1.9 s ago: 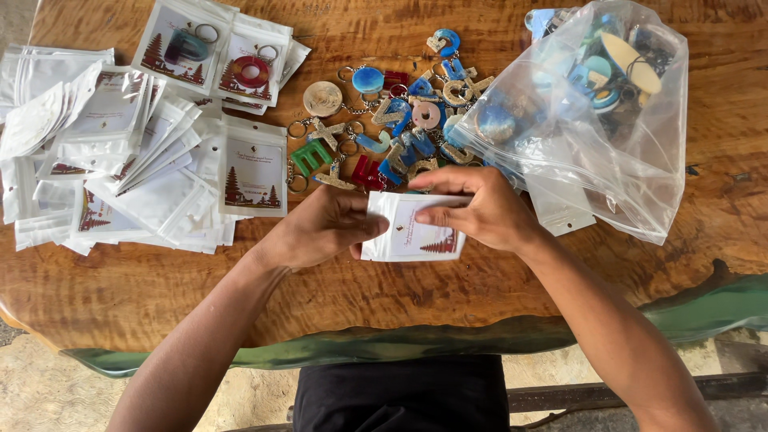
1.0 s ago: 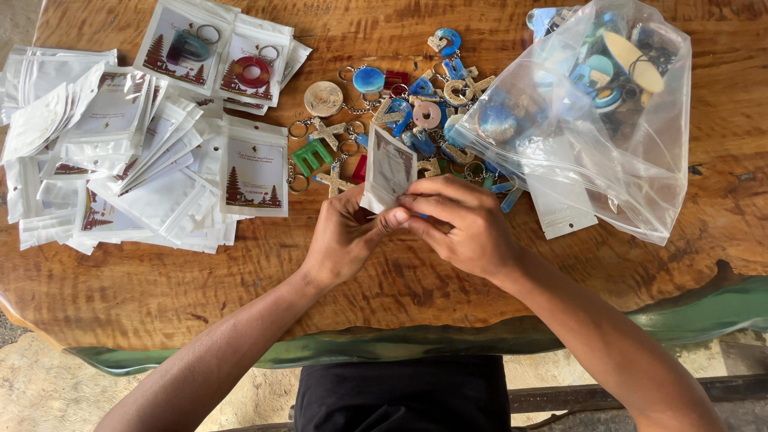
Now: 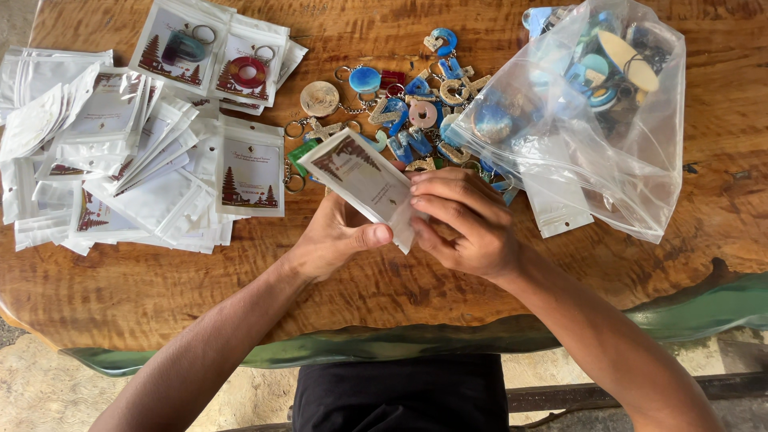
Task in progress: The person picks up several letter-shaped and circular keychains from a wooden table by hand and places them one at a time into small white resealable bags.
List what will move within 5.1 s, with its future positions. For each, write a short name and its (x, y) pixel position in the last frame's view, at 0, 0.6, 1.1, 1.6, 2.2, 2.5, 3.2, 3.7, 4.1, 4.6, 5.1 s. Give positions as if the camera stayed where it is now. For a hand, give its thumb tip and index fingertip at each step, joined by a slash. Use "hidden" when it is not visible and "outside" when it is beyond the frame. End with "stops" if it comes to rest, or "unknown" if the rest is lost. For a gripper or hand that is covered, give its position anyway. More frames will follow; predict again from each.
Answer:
white resealable bag with printed card: (360, 184) (358, 176) (328, 155) (334, 160) (336, 162) (341, 168) (370, 192) (400, 191) (399, 218) (406, 226) (402, 219)
round blue resin keychain: (414, 217) (414, 217) (408, 209) (410, 212) (412, 185) (405, 182) (403, 208) (424, 195) (410, 217) (410, 233) (409, 224)
left hand: (397, 230)/(401, 179) (388, 223)/(393, 166) (368, 203)/(360, 133) (376, 207)/(368, 139) (379, 210)/(371, 139) (383, 209)/(387, 154) (403, 241)/(408, 202) (337, 199)/(368, 153) (392, 214)/(395, 192) (407, 230)/(405, 200) (401, 228)/(394, 185)
right hand: (410, 208)/(410, 203) (419, 196)/(419, 184) (413, 229)/(407, 192) (411, 230)/(412, 197) (419, 211)/(417, 165) (426, 200)/(417, 168) (417, 204)/(415, 168) (438, 194)/(439, 186) (425, 211)/(420, 199) (422, 226)/(421, 222) (423, 216)/(419, 223)

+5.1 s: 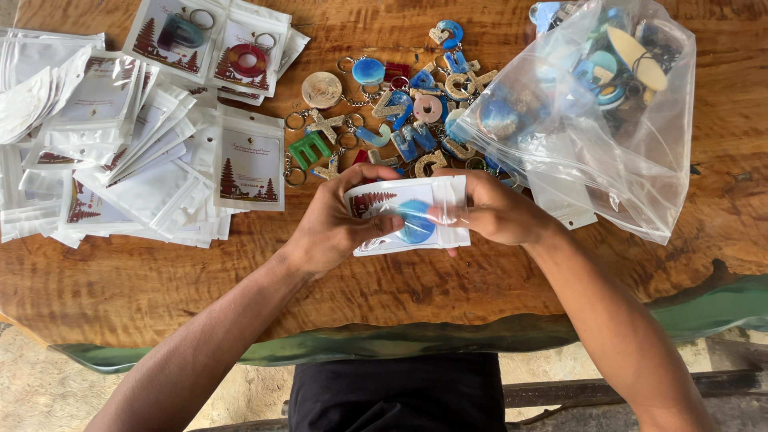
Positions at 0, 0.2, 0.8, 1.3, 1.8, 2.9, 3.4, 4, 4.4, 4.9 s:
white resealable bag with printed card: (407, 215) (408, 216) (412, 220) (414, 207) (415, 198) (398, 178) (398, 175) (395, 173) (394, 171) (398, 182)
round blue resin keychain: (414, 221) (415, 222) (407, 225) (404, 210) (398, 202) (393, 184) (406, 173) (409, 168) (408, 166) (411, 180)
left hand: (405, 224)/(399, 181) (403, 226)/(396, 180) (413, 238)/(407, 180) (393, 225)/(406, 176) (397, 215)/(400, 172) (386, 193)/(380, 154) (387, 193)/(375, 154) (387, 188)/(372, 154) (386, 185)/(372, 155) (389, 189)/(378, 163)
right hand: (428, 213)/(424, 220) (435, 228)/(425, 223) (430, 232)/(415, 219) (429, 226)/(423, 213) (443, 203)/(438, 192) (468, 159)/(464, 149) (485, 144)/(478, 136) (481, 147)/(478, 136) (465, 154)/(465, 141) (447, 179)/(449, 157)

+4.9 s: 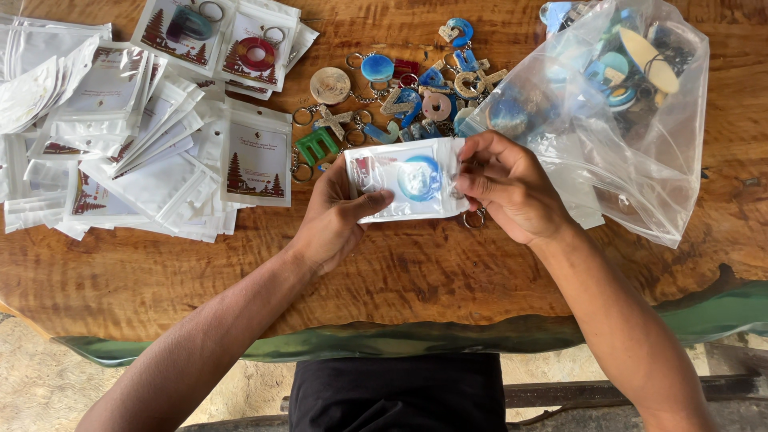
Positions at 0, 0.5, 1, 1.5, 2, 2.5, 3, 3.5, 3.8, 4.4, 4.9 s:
white resealable bag with printed card: (406, 180) (413, 197) (417, 205) (414, 201) (410, 207) (403, 186) (432, 195) (416, 219) (417, 216) (416, 206) (421, 218)
round blue resin keychain: (419, 178) (418, 194) (417, 203) (414, 200) (402, 205) (391, 187) (427, 213) (409, 240) (415, 240) (401, 227) (417, 239)
left hand: (397, 187)/(386, 160) (401, 205)/(396, 176) (415, 214)/(405, 172) (402, 205)/(385, 172) (404, 212)/(389, 173) (399, 187)/(384, 166) (410, 193)/(406, 198) (439, 247)/(418, 205) (437, 241)/(417, 192) (426, 239)/(392, 157) (413, 194)/(407, 203)
right hand: (456, 178)/(457, 155) (445, 195)/(443, 192) (435, 209)/(443, 205) (434, 202)/(432, 200) (427, 213)/(434, 209) (441, 174)/(439, 195) (461, 170)/(457, 177) (427, 202)/(426, 197) (433, 196)/(433, 192) (427, 194)/(431, 180) (433, 197)/(433, 197)

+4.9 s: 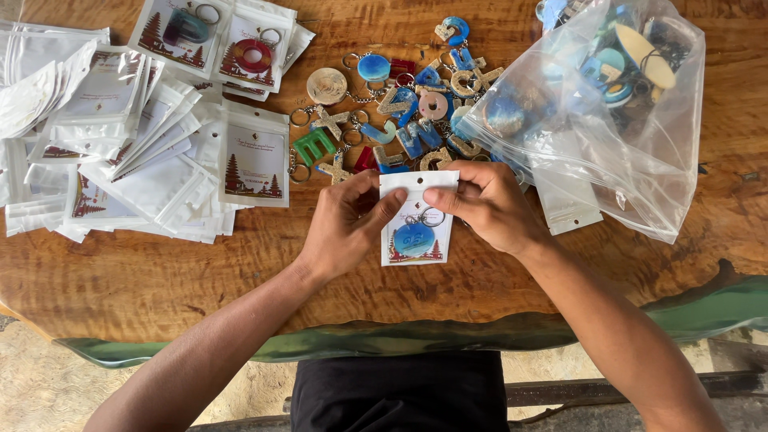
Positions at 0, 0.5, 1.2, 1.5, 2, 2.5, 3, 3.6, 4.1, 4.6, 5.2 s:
white resealable bag with printed card: (418, 217) (420, 231) (410, 229) (376, 178) (267, 40) (302, 54) (312, 64) (311, 51) (325, 60) stops
round blue resin keychain: (414, 239) (416, 251) (407, 250) (371, 203) (265, 58) (297, 70) hidden hidden hidden (319, 78) (319, 78)
bag with red letter O keychain: (254, 46) (254, 46) (254, 46) (254, 46) (254, 46) hidden hidden (253, 22) (256, 43) (256, 43) (279, 44)
round wooden keychain: (326, 85) (326, 85) (326, 85) (326, 85) (326, 85) (326, 85) (326, 85) (326, 85) (351, 87) stops
green letter E keychain: (314, 146) (314, 146) (314, 146) (314, 146) (314, 146) (314, 146) (314, 146) (314, 146) (314, 146) (314, 146) (331, 142)
pale wooden letter keychain: (329, 121) (329, 121) (329, 121) (329, 121) (329, 121) (329, 121) (329, 121) (329, 121) (340, 129) stops
left hand: (409, 194)/(403, 203) (400, 199)/(393, 214) (387, 192)/(385, 202) (355, 158)/(355, 164) (227, 9)/(233, 13) (290, 13)/(283, 18) (329, 65)/(314, 26) (322, 102)/(319, 66) (318, 102)/(340, 49) (274, 156)/(256, 89) (327, 117)/(328, 87)
right hand: (429, 197)/(430, 196) (416, 204)/(425, 212) (422, 199)/(427, 208) (421, 198)/(414, 190) (418, 204)/(410, 195) (416, 210)/(407, 200) stops

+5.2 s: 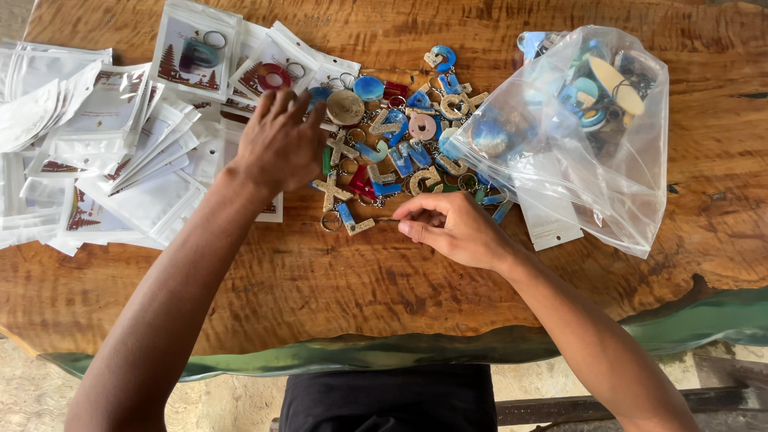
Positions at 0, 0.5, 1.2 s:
bag with red letter O keychain: (276, 67) (263, 50) (259, 56)
left hand: (321, 135)/(322, 107) (286, 110)/(279, 77) (275, 115)/(258, 69)

